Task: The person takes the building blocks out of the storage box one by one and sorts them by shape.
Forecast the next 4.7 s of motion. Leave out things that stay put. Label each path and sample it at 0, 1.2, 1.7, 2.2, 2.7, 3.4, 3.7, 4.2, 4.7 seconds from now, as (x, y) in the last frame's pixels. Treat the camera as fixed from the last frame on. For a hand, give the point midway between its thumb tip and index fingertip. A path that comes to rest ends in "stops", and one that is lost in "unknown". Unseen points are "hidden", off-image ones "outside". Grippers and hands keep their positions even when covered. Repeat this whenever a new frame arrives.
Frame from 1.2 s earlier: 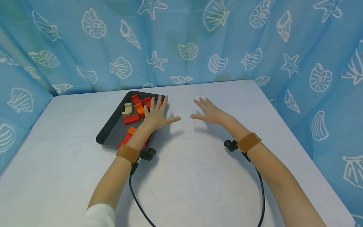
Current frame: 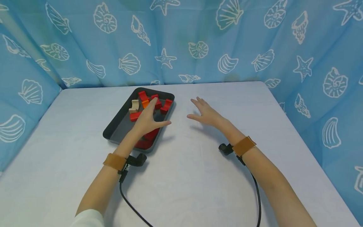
left hand: (167, 109) (120, 115) (117, 121) stops
right hand: (193, 108) (175, 106) (162, 107) (159, 105) (155, 107) stops

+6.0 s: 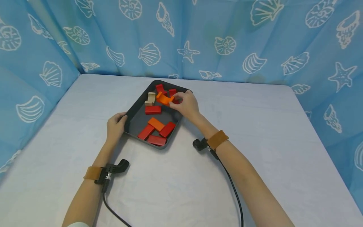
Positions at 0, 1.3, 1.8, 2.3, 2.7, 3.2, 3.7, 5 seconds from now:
orange arch block: (164, 99) (179, 99) (183, 99) (186, 99) (189, 99) (193, 100) (197, 101) (206, 105)
right hand: (175, 101) (189, 98) (193, 98) (196, 98) (199, 98) (202, 99) (207, 99) (215, 103)

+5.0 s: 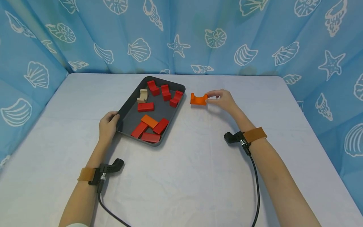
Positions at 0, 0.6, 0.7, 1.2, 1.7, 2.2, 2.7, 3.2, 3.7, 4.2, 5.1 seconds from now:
right hand: (207, 98) (210, 100) (211, 100) (211, 101) (211, 101) (211, 100) (213, 95) (212, 90) (211, 86) (205, 84) (192, 84)

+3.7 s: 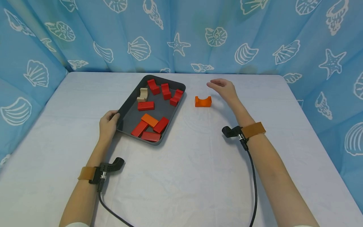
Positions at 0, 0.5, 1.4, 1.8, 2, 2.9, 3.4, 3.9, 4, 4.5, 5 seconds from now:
right hand: (212, 85) (206, 83) (192, 83) (186, 81) (184, 81) (174, 86) (172, 89) (170, 91) (169, 92) stops

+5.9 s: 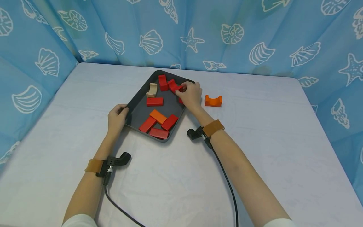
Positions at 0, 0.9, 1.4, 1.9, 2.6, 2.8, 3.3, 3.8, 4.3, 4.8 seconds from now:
red arch block: (175, 87) (173, 87) (174, 87) (174, 86) (175, 86) (176, 87) (181, 89) (186, 91) (193, 94) (199, 96)
right hand: (182, 89) (181, 87) (182, 87) (182, 87) (185, 87) (186, 87) (190, 90) (196, 91) (203, 93) (210, 94)

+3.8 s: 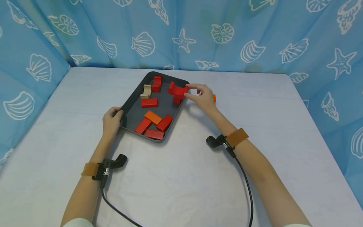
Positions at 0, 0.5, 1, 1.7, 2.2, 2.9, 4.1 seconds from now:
red arch block: (179, 91) (186, 94) (192, 95) (201, 98) (209, 98) (210, 100) (208, 106)
right hand: (189, 90) (196, 92) (202, 93) (211, 96) (218, 96) (219, 98) (216, 102)

